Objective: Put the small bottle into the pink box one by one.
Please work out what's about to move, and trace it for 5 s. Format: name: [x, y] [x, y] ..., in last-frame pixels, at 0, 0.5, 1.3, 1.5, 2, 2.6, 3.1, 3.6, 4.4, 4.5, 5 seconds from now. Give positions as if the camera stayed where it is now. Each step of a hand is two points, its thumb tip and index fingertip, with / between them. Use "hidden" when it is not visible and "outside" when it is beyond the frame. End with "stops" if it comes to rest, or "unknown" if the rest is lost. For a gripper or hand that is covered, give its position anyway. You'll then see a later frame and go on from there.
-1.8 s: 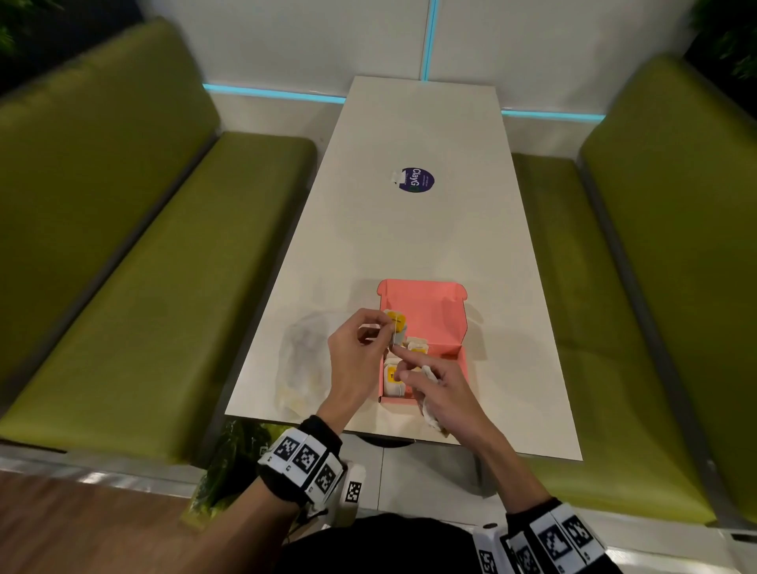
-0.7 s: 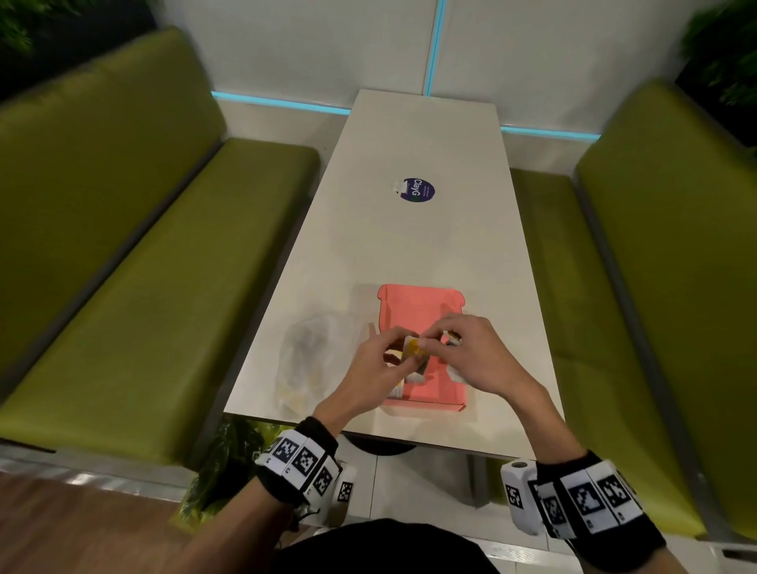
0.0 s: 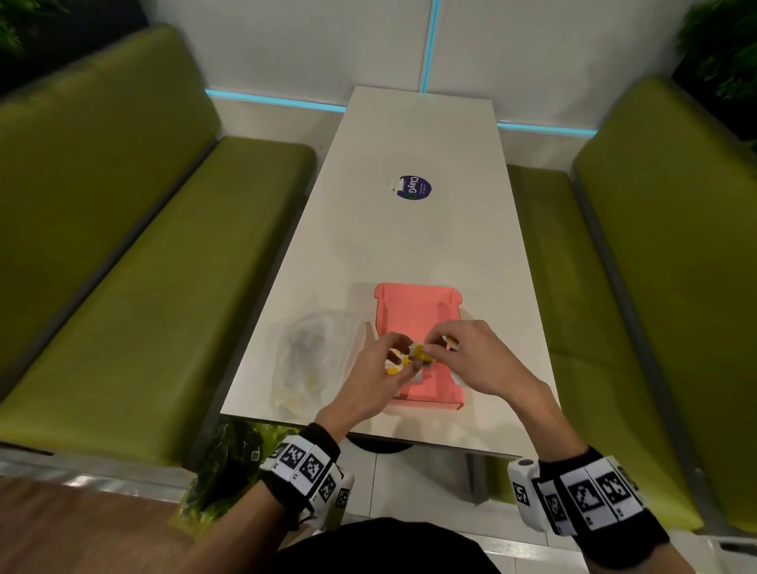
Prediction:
tea bag with yellow tag: [420, 356] [410, 369] stops
tea bag with yellow tag: hidden hidden hidden hidden hidden [424, 352] [413, 350] [410, 349] [408, 355] stops
left hand: [420, 360]/[415, 349] [420, 409]/[419, 391] [430, 414]/[420, 388] [430, 414]/[418, 385] [425, 390]/[420, 383] [421, 347]/[427, 341] [411, 348]/[411, 336] [402, 343]/[399, 332] [403, 346]/[399, 335] [402, 350]/[397, 334] [405, 352]/[408, 355]
right hand: [426, 345]/[425, 354] [414, 375]/[416, 382] [422, 386]/[414, 384] [422, 383]/[412, 385] [423, 373]/[423, 359] [411, 375]/[419, 331] [428, 347]/[414, 340] [419, 360]/[419, 362] [415, 352]/[408, 360] [413, 352]/[408, 356] [413, 346]/[412, 348]

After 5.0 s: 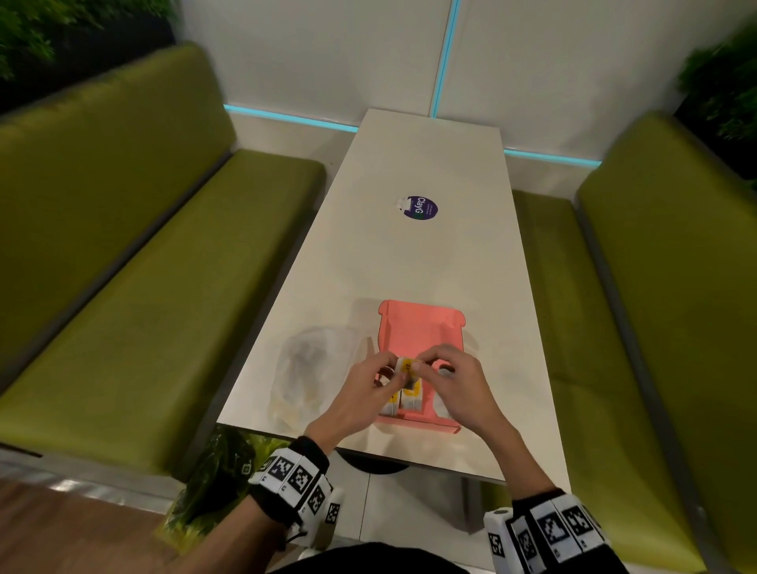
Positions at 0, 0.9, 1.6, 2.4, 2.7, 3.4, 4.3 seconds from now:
tea bag with yellow tag: [407, 373] [411, 390] [411, 388] [412, 384] [413, 385] hidden [411, 399]
plain white tea bag: hidden hidden hidden hidden hidden [430, 380] [427, 353]
left hand: [406, 370]/[408, 373] [407, 406]/[405, 406] [422, 434]/[420, 412] [425, 435]/[417, 408] [423, 427]/[415, 412] [425, 377]/[426, 377] [390, 342]/[392, 336]
right hand: [415, 364]/[413, 366] [418, 404]/[416, 409] [412, 393]/[420, 386] [421, 395]/[414, 389] [420, 388]/[410, 386] [442, 361]/[419, 376] [426, 359]/[423, 369]

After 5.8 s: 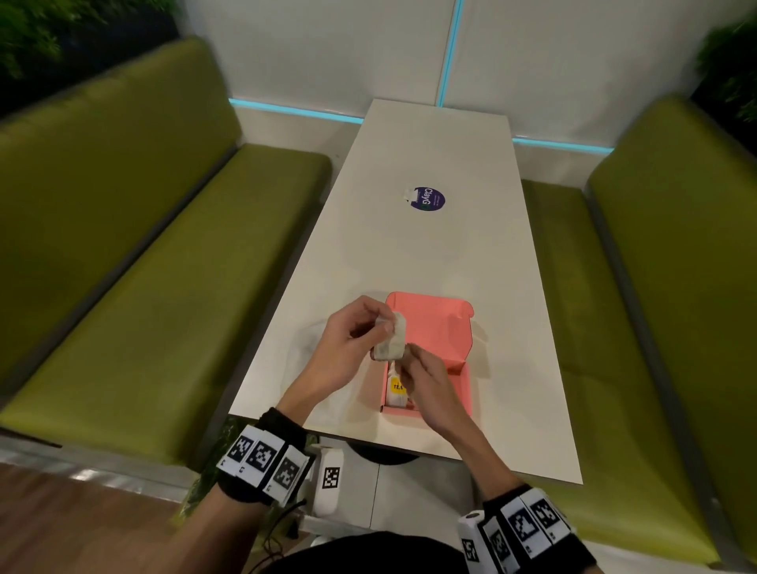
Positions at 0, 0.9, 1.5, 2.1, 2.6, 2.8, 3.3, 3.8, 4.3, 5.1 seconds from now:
plain white tea bag: [390, 337] [383, 324] [420, 362] [411, 350] [414, 344] [409, 327] [405, 326] [421, 349] [423, 341] [419, 389]
left hand: [387, 325]/[390, 323] [379, 335]/[388, 324] [412, 376]/[423, 357] [406, 349]/[405, 343] [414, 356]/[417, 353] [413, 340]/[416, 338] [408, 337]/[391, 324] [416, 354]/[428, 351] [415, 356]/[426, 352] [406, 407]/[409, 399]
right hand: [402, 352]/[397, 373] [392, 378]/[402, 407] [427, 335]/[434, 359] [415, 349]/[411, 346] [420, 341]/[417, 338] [417, 366]/[417, 320] [404, 369]/[406, 388] [423, 319]/[421, 329] [459, 320]/[450, 311] [423, 386]/[422, 390]

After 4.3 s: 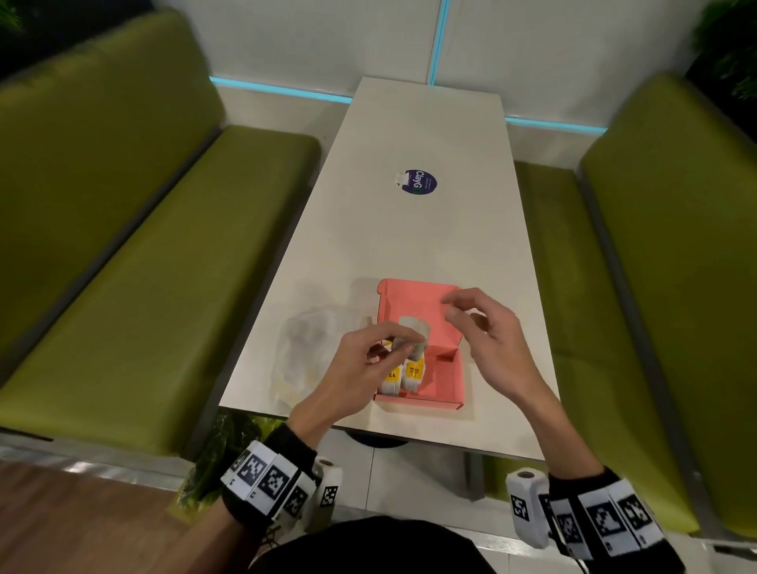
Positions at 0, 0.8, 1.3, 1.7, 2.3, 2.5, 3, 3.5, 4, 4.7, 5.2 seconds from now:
plain white tea bag: [413, 335] [411, 379] [416, 368] [414, 368] [417, 370] [418, 380] stops
tea bag with yellow tag: hidden hidden hidden hidden hidden hidden [436, 359] [406, 345] [403, 343] [396, 332] [406, 348]
left hand: [407, 346]/[418, 341] [399, 395]/[402, 387] [426, 411]/[418, 395] [428, 414]/[414, 397] [428, 412]/[417, 394] [430, 393]/[421, 388] [430, 355]/[438, 352] [398, 331]/[402, 329] [396, 342]/[399, 343] [389, 337]/[395, 335] [407, 345]/[395, 339]
right hand: [451, 308]/[442, 299] [415, 374]/[415, 377] [421, 367]/[421, 360] [420, 361]/[417, 357] [422, 364]/[422, 356] [436, 346]/[434, 350] [452, 318]/[435, 321] [414, 354]/[416, 352] [422, 347]/[417, 348] [407, 366]/[396, 352] [412, 339]/[412, 333]

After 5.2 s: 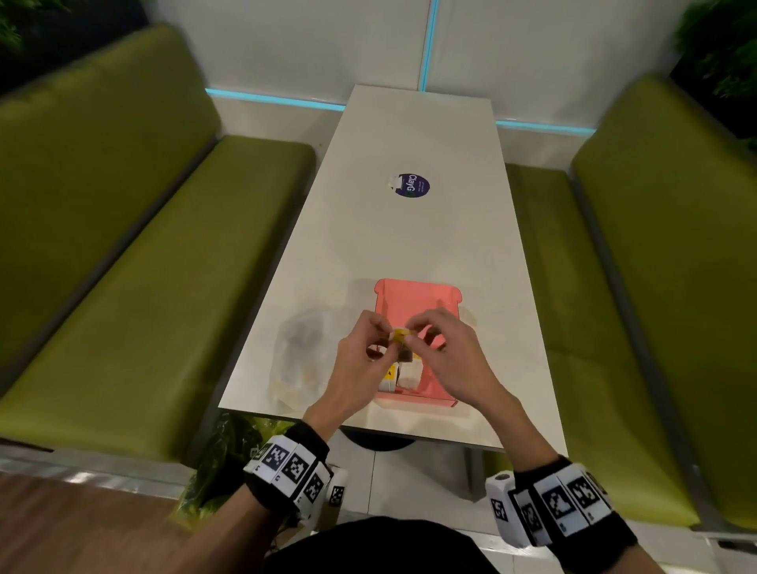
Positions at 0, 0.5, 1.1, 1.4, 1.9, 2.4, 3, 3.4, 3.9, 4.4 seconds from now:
tea bag with yellow tag: [400, 343] [407, 355] [407, 372] [405, 368] [408, 370] stops
translucent plastic bag: [305, 356] [305, 356] [305, 356] [305, 356] [305, 356] [305, 356] [303, 341] [289, 334] [252, 333] [255, 338]
left hand: [400, 341]/[389, 335] [415, 356]/[414, 360] [401, 389]/[399, 389] [417, 398]/[413, 388] [410, 402]/[409, 391] [404, 401]/[407, 394] [328, 349]/[327, 351] [297, 348]/[296, 356] [303, 362]/[299, 365] [294, 349]/[292, 352]
right hand: [405, 334]/[404, 328] [417, 347]/[415, 349] [412, 375]/[409, 376] [410, 360]/[410, 365] [411, 380]/[404, 374] [413, 383]/[404, 369] [342, 358]/[336, 353] [324, 367]/[318, 364] [316, 368]/[323, 379] [292, 354]/[289, 364]

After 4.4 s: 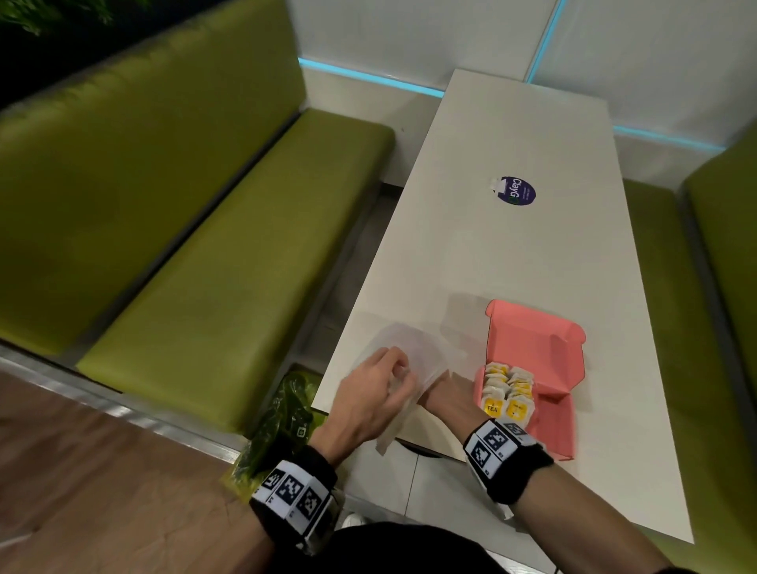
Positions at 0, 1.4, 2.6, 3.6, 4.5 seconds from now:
translucent plastic bag: [402, 367] [407, 369] [403, 364] [423, 384] [423, 384]
bunch of tea bags: hidden hidden [447, 364] [566, 406] [583, 415]
tea bag with yellow tag: hidden hidden hidden [549, 388] [564, 370]
left hand: [415, 372]/[409, 373] [385, 367]/[395, 336] [384, 371]/[400, 339] [553, 392]/[551, 378] [554, 352]/[564, 354]
right hand: [400, 369]/[395, 379] [408, 379]/[399, 371] [433, 369]/[429, 363] [563, 393]/[540, 369] [585, 385]/[579, 401]

